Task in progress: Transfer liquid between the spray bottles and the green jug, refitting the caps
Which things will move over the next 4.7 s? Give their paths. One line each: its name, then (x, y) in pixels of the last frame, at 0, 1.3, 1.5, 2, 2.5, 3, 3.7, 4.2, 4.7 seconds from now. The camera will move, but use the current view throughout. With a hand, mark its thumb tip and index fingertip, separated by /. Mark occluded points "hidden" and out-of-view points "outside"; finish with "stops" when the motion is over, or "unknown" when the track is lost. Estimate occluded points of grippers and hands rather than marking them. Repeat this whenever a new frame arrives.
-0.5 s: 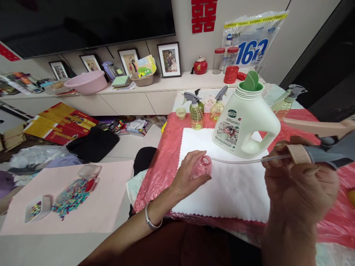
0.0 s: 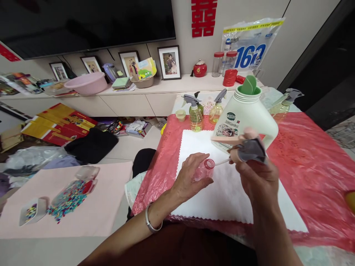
grey and pink trigger spray head with tube: (250, 150) (206, 155) (203, 156) (198, 157) (194, 155) (195, 155) (198, 157) stops
small pink translucent bottle: (204, 170) (196, 170) (195, 171) (194, 172) (196, 174) stops
left hand: (214, 181)/(211, 155) (210, 175)/(205, 156) (208, 177)/(204, 155) (199, 164)/(195, 157) (195, 163)/(194, 158) (195, 163)/(191, 159) (202, 169)/(196, 158) (198, 166)/(194, 157) (199, 164)/(193, 158)
right hand: (235, 161)/(241, 146) (202, 164)/(200, 157) (200, 165)/(199, 159) (198, 164)/(197, 160) (199, 164)/(193, 159) (198, 165)/(194, 158) (197, 165)/(197, 161) (199, 165)/(194, 158) (197, 166)/(194, 159)

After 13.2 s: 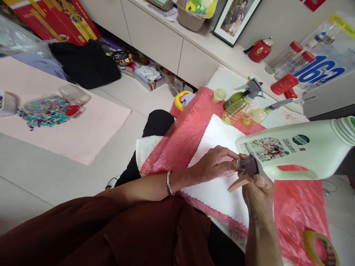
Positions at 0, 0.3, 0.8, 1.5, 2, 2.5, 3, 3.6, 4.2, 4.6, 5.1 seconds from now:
grey and pink trigger spray head with tube: (250, 166) (250, 165) (248, 163) (247, 164) (246, 160) (248, 159) (250, 159) (248, 161) (252, 161) (251, 162) (252, 164)
left hand: (242, 167)/(241, 161) (240, 169)/(240, 159) (238, 174)/(240, 162) (239, 166)/(243, 164) (242, 169)/(241, 161) (241, 166)/(239, 161) (240, 166)/(239, 160) stops
right hand: (241, 172)/(240, 164) (238, 171)/(241, 162) (233, 167)/(241, 161) (239, 170)/(242, 161) (234, 169)/(238, 160) unknown

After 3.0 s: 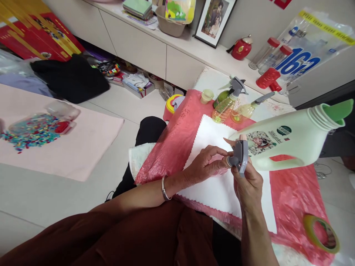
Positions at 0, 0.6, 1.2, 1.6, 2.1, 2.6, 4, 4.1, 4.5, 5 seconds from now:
left hand: (230, 163)/(230, 157) (227, 163)/(228, 157) (226, 161)/(231, 159) (227, 164)/(231, 159) (227, 163)/(234, 160) (230, 165)/(232, 162) (229, 174)/(229, 158) (229, 173)/(230, 157) (231, 174)/(232, 156) (231, 175)/(232, 158)
right hand: (232, 167)/(230, 160) (229, 165)/(227, 160) (225, 166)/(231, 161) (223, 167)/(230, 163) (226, 168)/(231, 163) (227, 170)/(232, 162) (226, 167)/(234, 162) (226, 167)/(233, 161) (226, 165)/(233, 161) (229, 166)/(228, 163)

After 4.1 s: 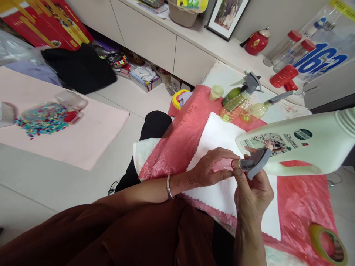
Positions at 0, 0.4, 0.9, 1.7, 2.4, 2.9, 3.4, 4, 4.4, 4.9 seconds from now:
grey and pink trigger spray head with tube: (256, 161) (257, 160) (255, 160) (255, 160) (269, 162) (263, 164) (261, 160) (259, 162) (260, 164) (256, 164)
right hand: (234, 169)/(242, 163) (234, 167)/(242, 163) (238, 168)/(237, 165) (239, 168)/(235, 164) (247, 167)/(249, 163) (242, 168)/(242, 164) (243, 168)/(241, 165) (241, 169)/(241, 165) (234, 168)/(244, 164) (238, 166)/(241, 165)

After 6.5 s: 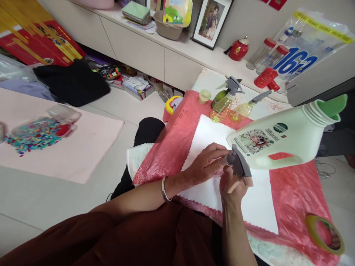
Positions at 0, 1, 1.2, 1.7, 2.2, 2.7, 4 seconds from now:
left hand: (229, 163)/(234, 156) (232, 168)/(227, 157) (230, 164)/(229, 157) (230, 170)/(228, 154) (229, 167)/(227, 157) (231, 164)/(227, 157) (227, 161)/(226, 158)
right hand: (227, 164)/(231, 165) (231, 165)/(227, 159) (229, 165)/(227, 160) (230, 164)/(227, 156) (230, 165)/(229, 157) (229, 166)/(232, 156) (226, 166)/(232, 159)

